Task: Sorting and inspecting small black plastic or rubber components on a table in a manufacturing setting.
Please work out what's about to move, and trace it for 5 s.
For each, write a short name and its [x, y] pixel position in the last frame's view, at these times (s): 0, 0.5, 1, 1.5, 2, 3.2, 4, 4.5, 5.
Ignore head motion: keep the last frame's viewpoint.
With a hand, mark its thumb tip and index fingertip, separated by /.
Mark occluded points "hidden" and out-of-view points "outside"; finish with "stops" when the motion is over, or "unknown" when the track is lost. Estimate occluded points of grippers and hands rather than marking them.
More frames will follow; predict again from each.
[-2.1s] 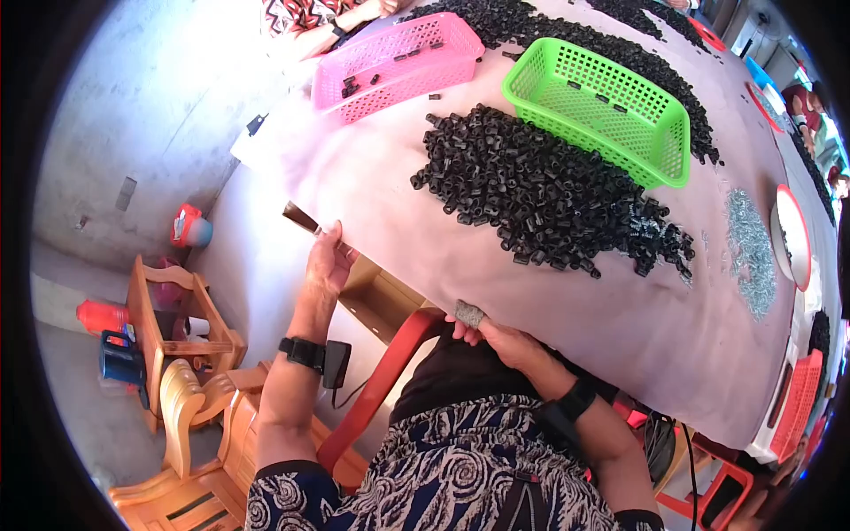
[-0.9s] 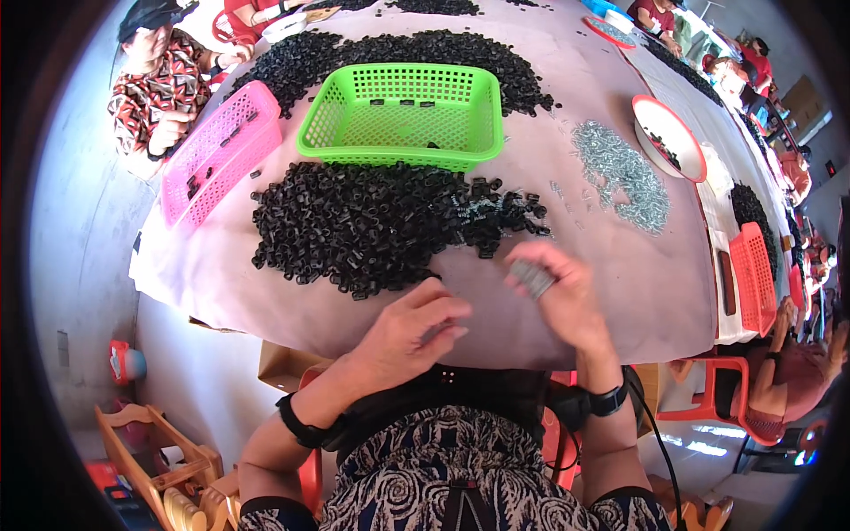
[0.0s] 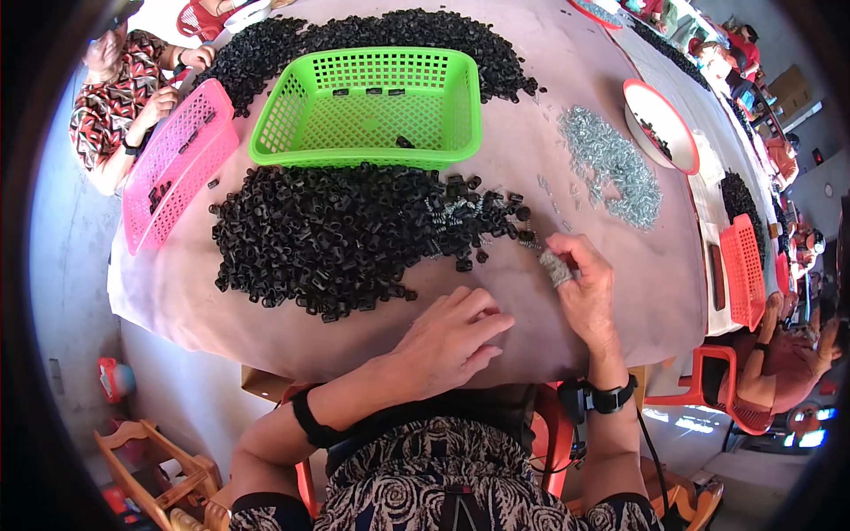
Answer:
small black plastic clip: [526, 236] [519, 231] [512, 251] [482, 266] [477, 271] [478, 265] [473, 269] stops
left hand: [487, 359]/[509, 324] [505, 359]/[520, 328] [487, 282]/[489, 256] [477, 278]/[481, 257] [479, 279]/[485, 269] stops
right hand: [546, 268]/[547, 245] [528, 241]/[526, 227] [517, 265]/[515, 244] [492, 278]/[495, 262] [552, 240]/[548, 223] [491, 268]/[488, 256] [490, 276]/[483, 257] [498, 279]/[488, 260] [496, 286]/[486, 264]

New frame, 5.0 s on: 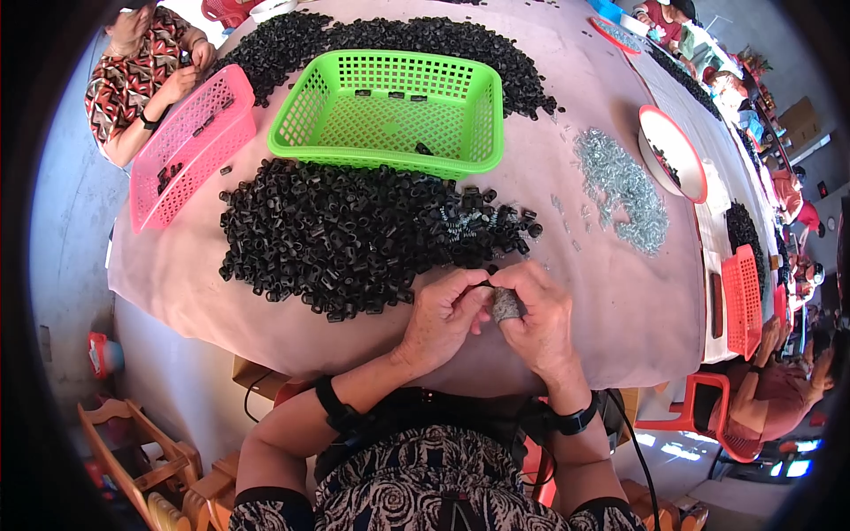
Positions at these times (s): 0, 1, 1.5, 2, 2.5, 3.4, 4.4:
right hand: [506, 300]/[499, 277] [521, 208]/[514, 207] [514, 201]/[510, 204] [525, 207]/[514, 201] [501, 275]/[496, 260] [509, 287]/[510, 278] [512, 294]/[509, 285]

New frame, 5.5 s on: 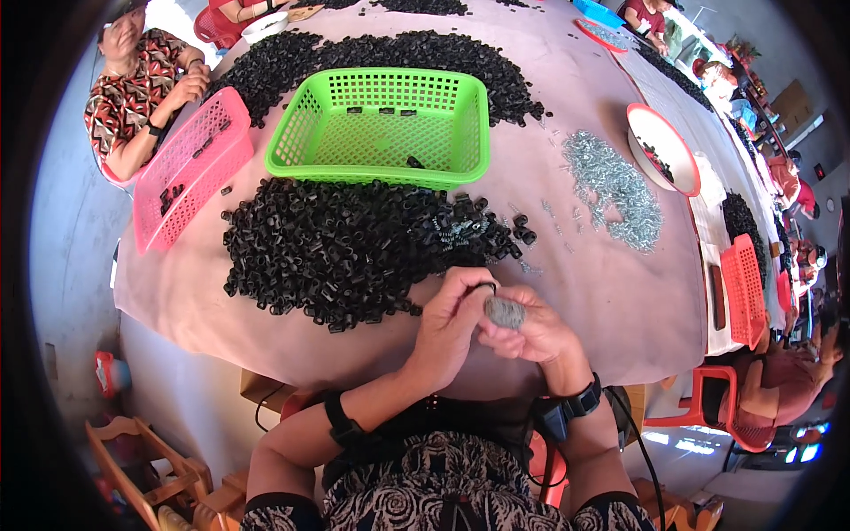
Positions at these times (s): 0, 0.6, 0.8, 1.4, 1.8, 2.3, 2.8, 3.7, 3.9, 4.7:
small black plastic clip: [487, 287] [467, 292] [467, 292] [470, 290] [474, 289] [472, 294] [479, 297] [490, 325] [487, 332] hidden
left hand: [481, 298]/[492, 289] [467, 299]/[477, 291] [467, 299]/[476, 291] [468, 298]/[477, 290] [470, 298]/[477, 286] [469, 300]/[478, 294] [475, 302]/[482, 300] [490, 335]/[499, 321] [491, 341]/[501, 329] [464, 323]/[469, 292]
right hand: [492, 311]/[490, 325] [523, 266]/[515, 253] [532, 275]/[526, 262] [519, 280]/[509, 265] [496, 288]/[490, 281] [483, 294]/[485, 292] [494, 296]/[491, 291] [500, 330]/[479, 333] [493, 337]/[472, 341] [479, 312]/[479, 322]

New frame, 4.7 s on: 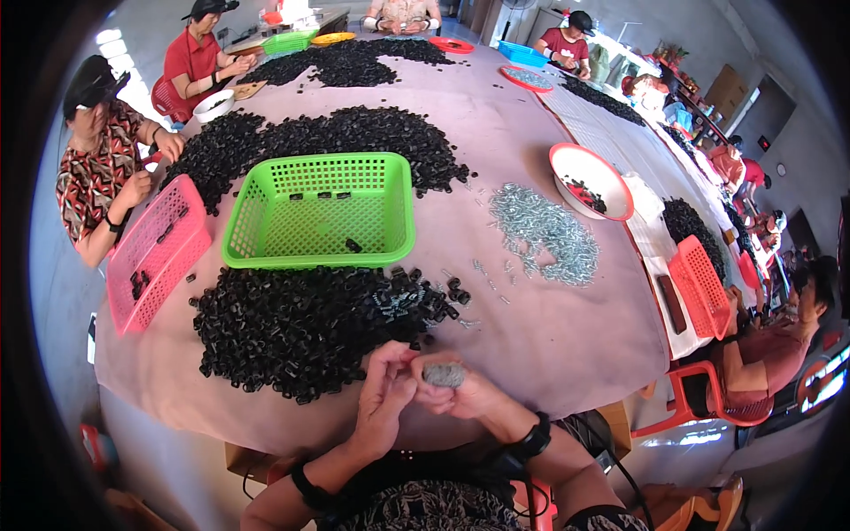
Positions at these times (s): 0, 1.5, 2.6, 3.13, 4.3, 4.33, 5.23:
small black plastic clip: hidden [431, 341] [406, 351] stops
left hand: [414, 381]/[415, 353] [428, 367]/[425, 341] [402, 355]/[410, 347] stops
right hand: [425, 369]/[427, 378] [433, 348]/[440, 335] [456, 337]/[438, 320] [445, 345]/[439, 317] [428, 354]/[437, 330] [428, 355]/[436, 331] [451, 341]/[436, 328]

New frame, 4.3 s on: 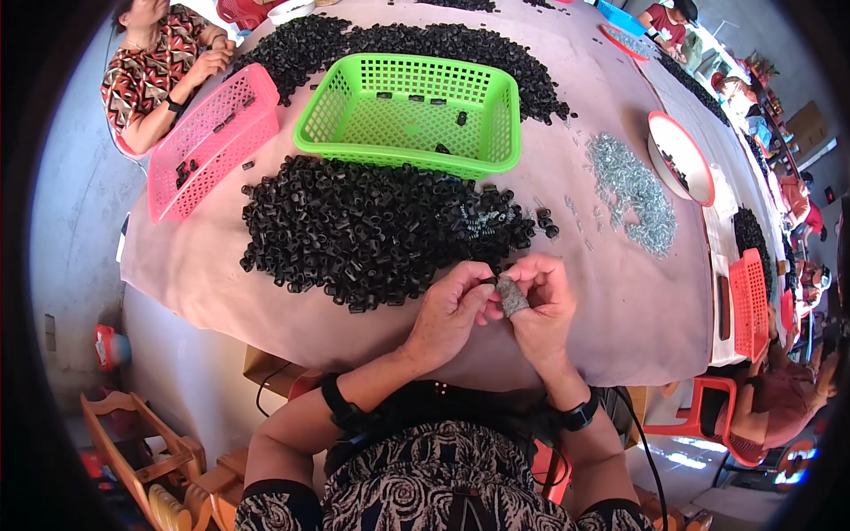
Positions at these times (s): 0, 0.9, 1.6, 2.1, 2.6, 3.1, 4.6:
right hand: [504, 285]/[521, 261] [527, 277]/[516, 259] [519, 284]/[512, 268] [521, 272]/[509, 259] [505, 287]/[491, 260] [504, 288]/[502, 266] [516, 293]/[518, 287]

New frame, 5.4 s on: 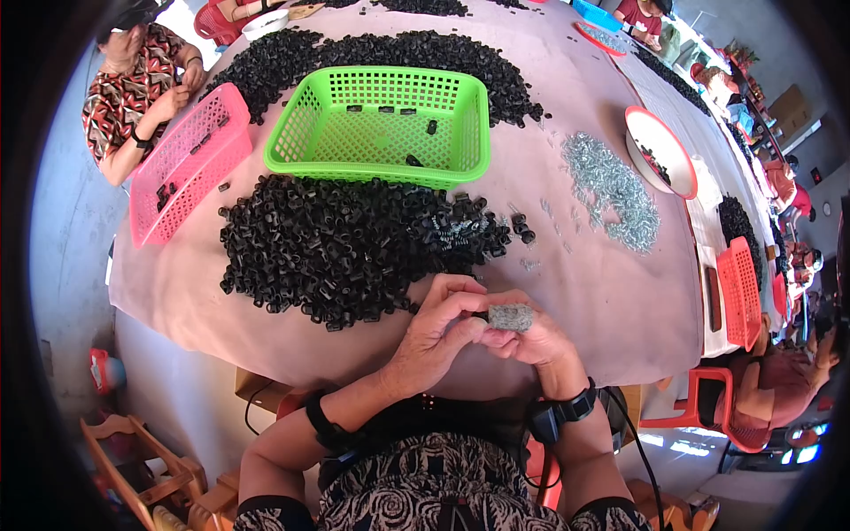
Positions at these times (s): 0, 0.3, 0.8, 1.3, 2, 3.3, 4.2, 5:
small black plastic clip: [481, 316] [472, 310] [476, 152] [386, 129] stops
small black plastic clip: [527, 236] [527, 236] [532, 236] [536, 237] [468, 299] stops
left hand: [479, 326]/[489, 313] [470, 318]/[483, 296] [465, 312]/[474, 289] [481, 320]/[488, 312] [471, 308]/[480, 296] stops
right hand: [484, 310]/[468, 319] [472, 308]/[469, 317] [509, 153]/[489, 190] [528, 241]/[540, 231] [524, 278]/[531, 259] [483, 294]/[489, 285] [487, 299]/[490, 289] [477, 312]/[483, 294]

